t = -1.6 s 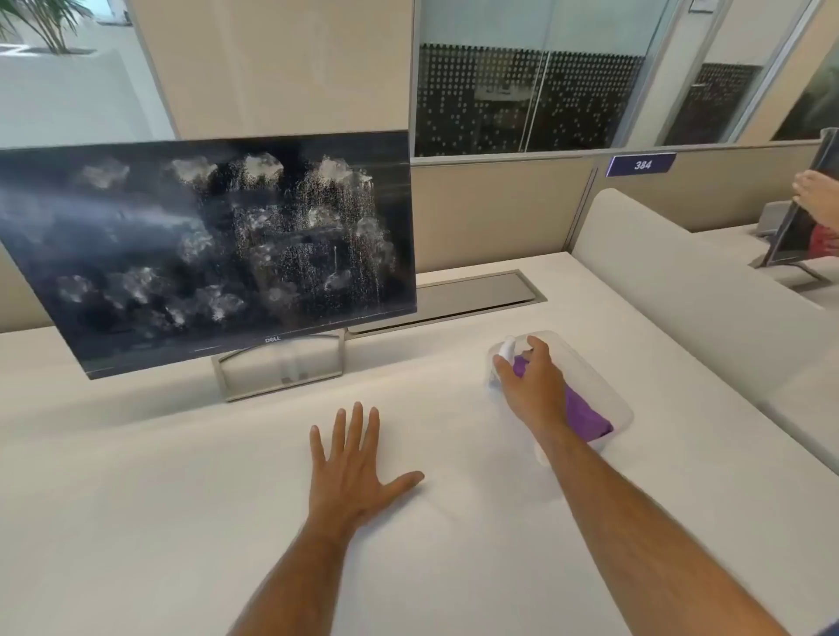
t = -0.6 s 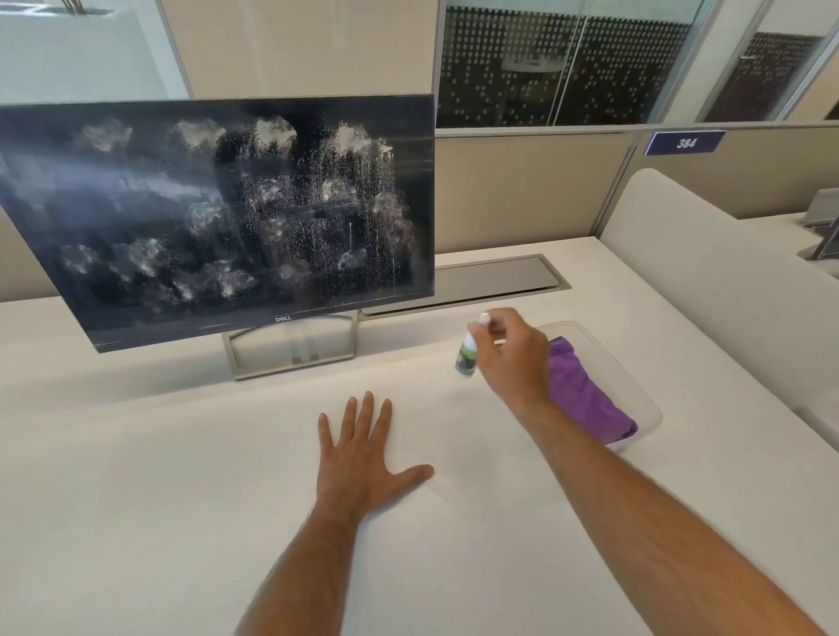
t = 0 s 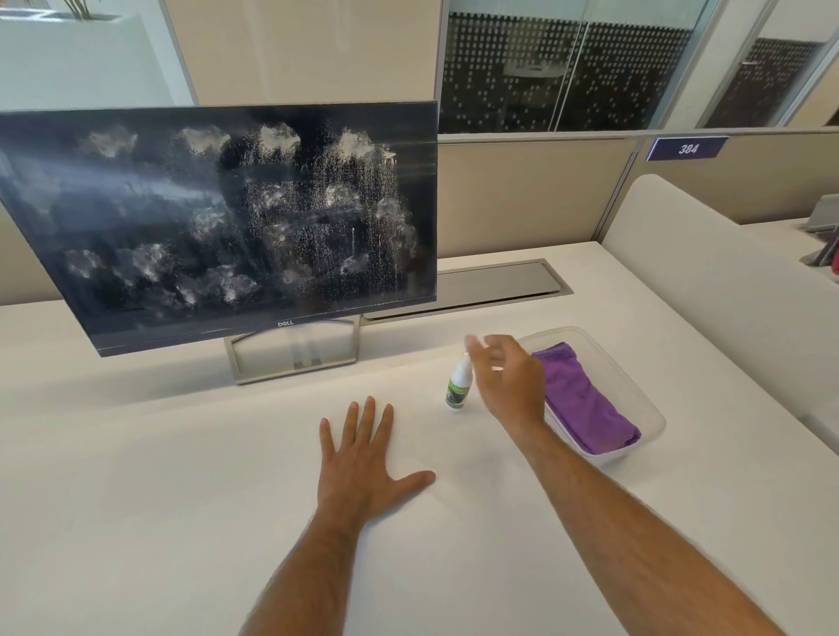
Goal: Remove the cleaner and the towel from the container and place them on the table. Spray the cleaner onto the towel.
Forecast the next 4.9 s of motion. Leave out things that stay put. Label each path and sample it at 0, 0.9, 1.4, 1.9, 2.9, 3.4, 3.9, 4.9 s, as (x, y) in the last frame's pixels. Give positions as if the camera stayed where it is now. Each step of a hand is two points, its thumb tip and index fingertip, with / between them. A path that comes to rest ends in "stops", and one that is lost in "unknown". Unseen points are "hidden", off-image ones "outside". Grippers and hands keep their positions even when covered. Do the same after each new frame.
small white spray bottle: (460, 382) (457, 385) (457, 385) (457, 385) (457, 385) (457, 385) (457, 385) (371, 397)
purple microfiber towel: (583, 400) (563, 382) (581, 377) (465, 358) (308, 473) (313, 483) (297, 492) (297, 492)
small clear bottle cap: hidden (467, 357) (467, 357) (467, 357) (467, 357) (467, 357) (467, 357) (363, 353)
left hand: (430, 468)/(386, 401) (430, 469)/(386, 402) (431, 469)/(386, 404) (403, 369)/(397, 364) (263, 451)/(271, 438) (271, 464)/(244, 453) (239, 486)/(224, 449) (231, 455)/(227, 432)
right hand: (472, 339)/(485, 343) (562, 399)/(568, 399) (579, 360)/(586, 364) (463, 335)/(457, 329) (387, 441)/(367, 418) (386, 436)/(382, 419) (438, 377)/(479, 350) (353, 402)/(355, 391)

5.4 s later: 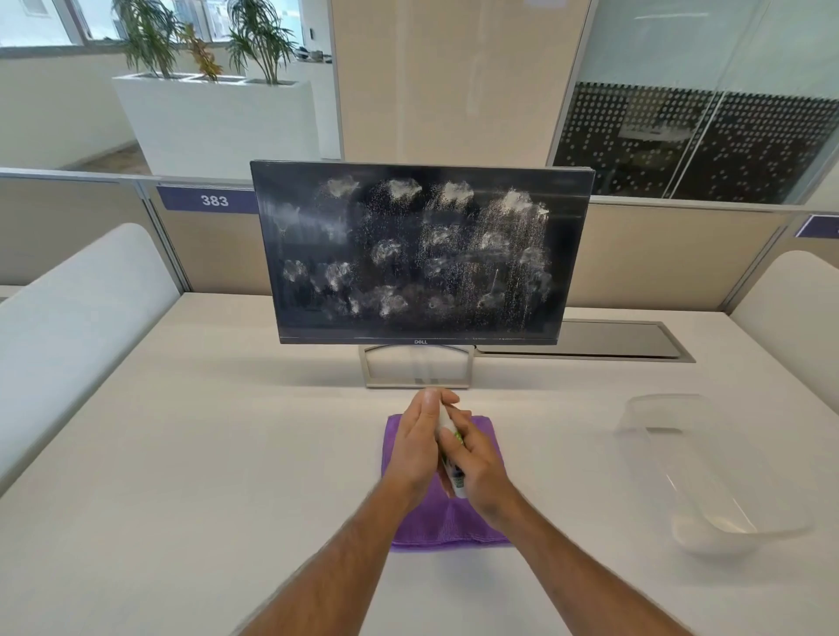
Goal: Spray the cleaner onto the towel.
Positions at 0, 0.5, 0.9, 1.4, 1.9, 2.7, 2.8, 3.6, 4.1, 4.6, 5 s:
small white spray bottle: (451, 446) (443, 442) (435, 429) (462, 431) (476, 428) (495, 442) (498, 443) (477, 435) (441, 449) (496, 466) (501, 493)
left hand: (432, 389)/(458, 401) (424, 388)/(448, 403) (405, 379)/(426, 382) (290, 414)/(274, 412) (254, 444)/(249, 433) (301, 458)/(281, 427) (320, 462)/(306, 437) (333, 476)/(321, 448) (332, 477)/(322, 443) (332, 477)/(321, 446) (329, 484)/(319, 452)
right hand: (438, 424)/(420, 416) (434, 429)/(421, 410) (427, 428)/(421, 425) (456, 420)/(467, 380) (462, 437)/(474, 386) (491, 468)/(492, 405) (494, 473)/(493, 410) (475, 465)/(468, 396) (457, 480)/(421, 415) (509, 498)/(481, 432) (518, 524)/(482, 457)

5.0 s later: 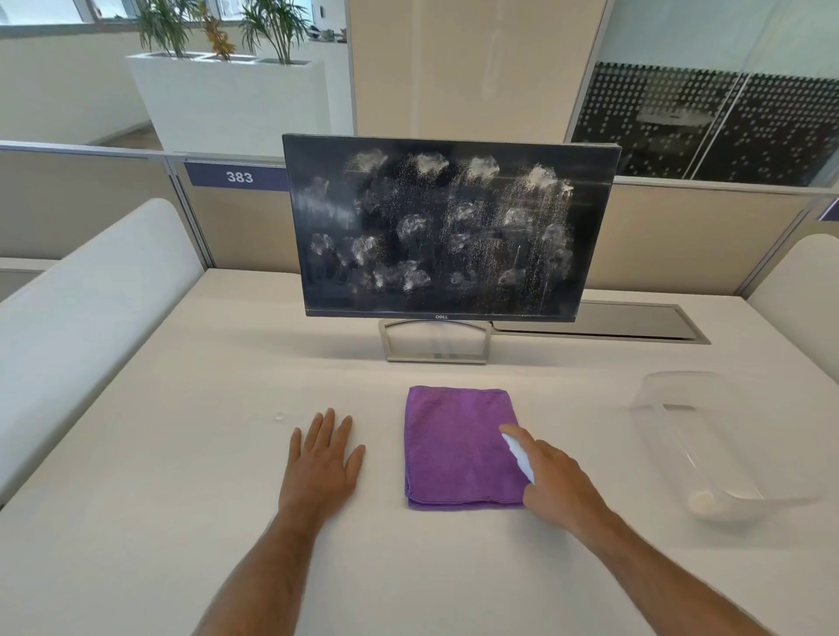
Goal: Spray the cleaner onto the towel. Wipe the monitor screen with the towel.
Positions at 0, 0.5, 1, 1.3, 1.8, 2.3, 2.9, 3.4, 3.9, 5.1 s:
small white spray bottle: (520, 458) (468, 455) (487, 425) (536, 414) (571, 406) stops
purple microfiber towel: (463, 447) (463, 447) (463, 447) (463, 447) (463, 447) (463, 447) (463, 447) (465, 445) (462, 440) (528, 329)
left hand: (356, 447)/(344, 420) (356, 450)/(344, 423) (355, 451)/(345, 421) (360, 447)/(344, 420) (366, 445)/(349, 410) (367, 446)/(350, 410) (367, 445)/(350, 410) (410, 421)/(390, 396) (451, 370)/(470, 385) (463, 231)/(450, 199)
right hand: (536, 488)/(502, 426) (487, 476)/(450, 426) (483, 439)/(480, 409) (528, 406)/(547, 396) (555, 404)/(583, 392) (548, 397)/(586, 381) (505, 408)/(515, 394) (498, 429)/(501, 435) (446, 413)/(435, 397) (545, 317)/(540, 294)

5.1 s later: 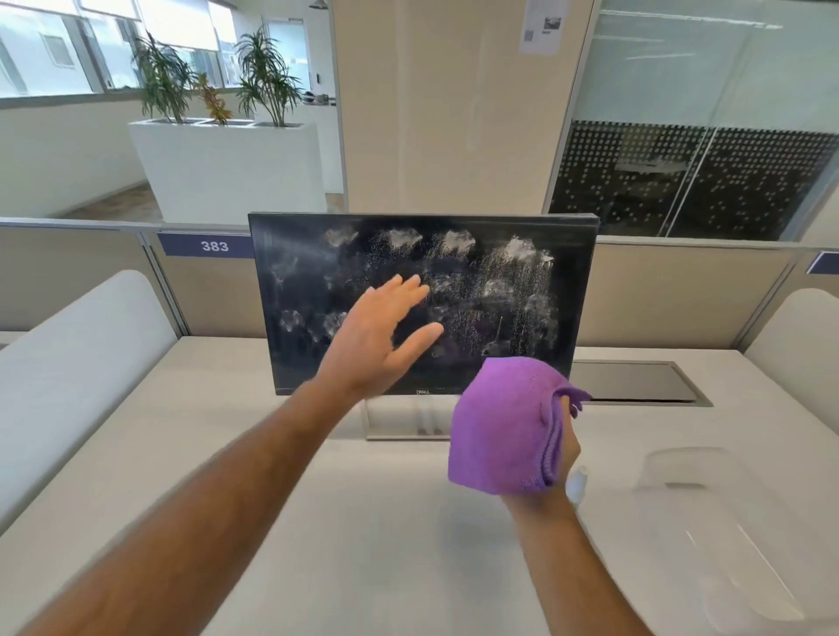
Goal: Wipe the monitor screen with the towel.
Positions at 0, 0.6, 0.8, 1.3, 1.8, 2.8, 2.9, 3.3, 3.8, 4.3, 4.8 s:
purple microfiber towel: (511, 425) (542, 382) (525, 398) (522, 389) (528, 362) (553, 276) (555, 270) (554, 265) (541, 266) (535, 340) (531, 387)
left hand: (435, 316)/(422, 278) (406, 193)/(391, 162) (397, 200)/(387, 170) (397, 204)/(401, 189) stops
right hand: (531, 402)/(524, 379) (565, 365)/(544, 366) (544, 370)/(546, 381) (523, 367)/(568, 378) (525, 332)/(573, 337) (533, 252)/(586, 230) (534, 248)/(586, 225) (533, 243)/(581, 216) (508, 255)/(553, 223) (507, 334)/(553, 305) (503, 386)/(545, 361)

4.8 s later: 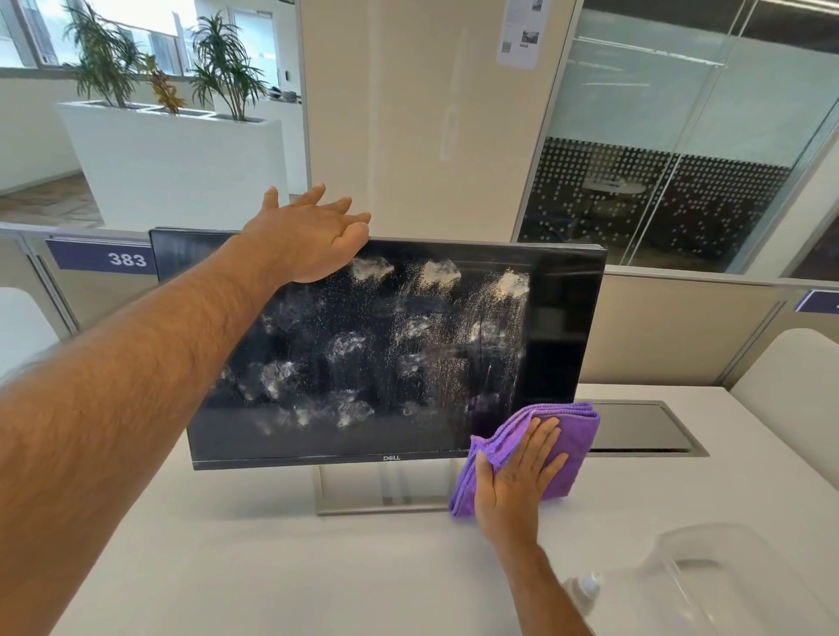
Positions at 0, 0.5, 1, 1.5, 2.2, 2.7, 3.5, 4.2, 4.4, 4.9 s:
purple microfiber towel: (524, 456) (492, 471) (498, 435) (514, 373) (516, 320) (501, 333) (493, 443) (468, 450) (461, 449) (469, 397)
right hand: (488, 449)/(540, 419) (453, 463)/(499, 431) (459, 419)/(512, 388) (475, 348)/(532, 317) (463, 297)/(523, 257) (447, 325)/(495, 275) (445, 444)/(482, 403) (413, 470)/(451, 430) (407, 472)/(445, 428) (419, 392)/(458, 350)

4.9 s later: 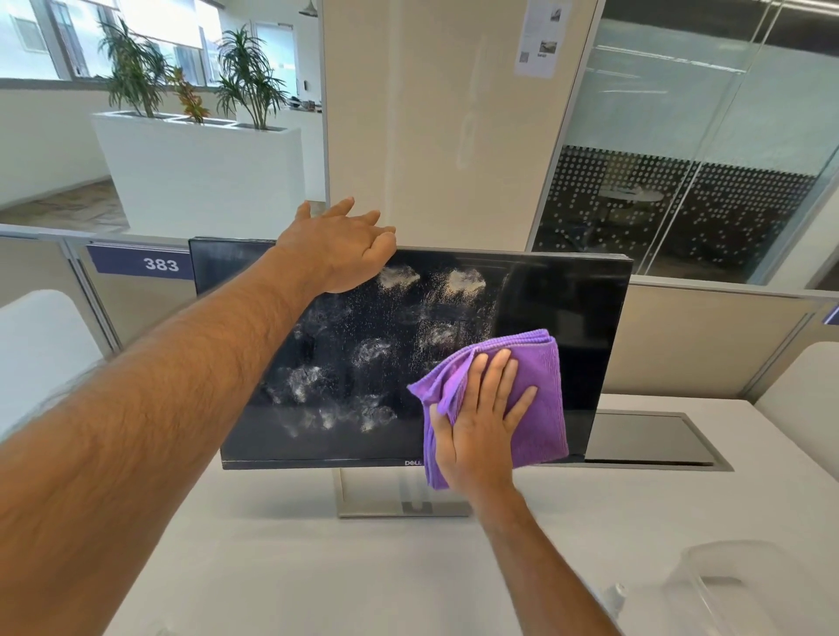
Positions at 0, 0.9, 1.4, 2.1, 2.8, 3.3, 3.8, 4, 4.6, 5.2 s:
purple microfiber towel: (492, 404) (503, 340) (505, 340) (498, 329) (492, 424) (485, 442) (458, 441) (461, 433) (467, 374) (472, 344)
left hand: (390, 232)/(391, 225) (369, 227)/(341, 199) (326, 227)/(303, 206) stops
right hand: (442, 398)/(480, 358) (448, 316)/(507, 276) (450, 304)/(533, 273) (442, 312)/(490, 264) (438, 418)/(479, 375) (431, 441)/(472, 405) (399, 448)/(440, 408) (403, 444)/(439, 397) (409, 363)/(470, 311) (416, 324)/(475, 273)

